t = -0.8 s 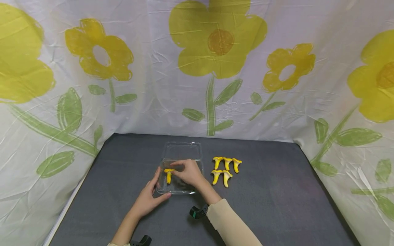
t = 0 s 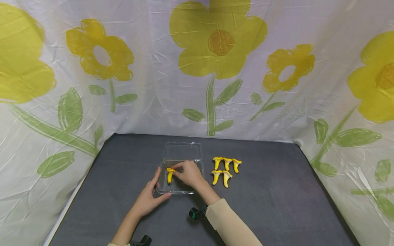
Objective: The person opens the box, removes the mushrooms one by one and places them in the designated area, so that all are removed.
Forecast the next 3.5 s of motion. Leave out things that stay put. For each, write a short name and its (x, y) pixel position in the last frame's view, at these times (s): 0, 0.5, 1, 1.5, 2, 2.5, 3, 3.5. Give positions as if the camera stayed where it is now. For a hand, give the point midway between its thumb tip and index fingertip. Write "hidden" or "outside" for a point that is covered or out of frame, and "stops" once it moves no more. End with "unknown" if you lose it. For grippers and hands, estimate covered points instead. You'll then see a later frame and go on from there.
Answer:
yellow chanterelle mushroom: (170, 175) (169, 173) (170, 170) (185, 169) (209, 171) (231, 176) (236, 181) (236, 180)
right hand: (169, 170) (168, 168) (169, 166) (183, 165) (207, 167) (230, 172) (235, 177) (236, 176)

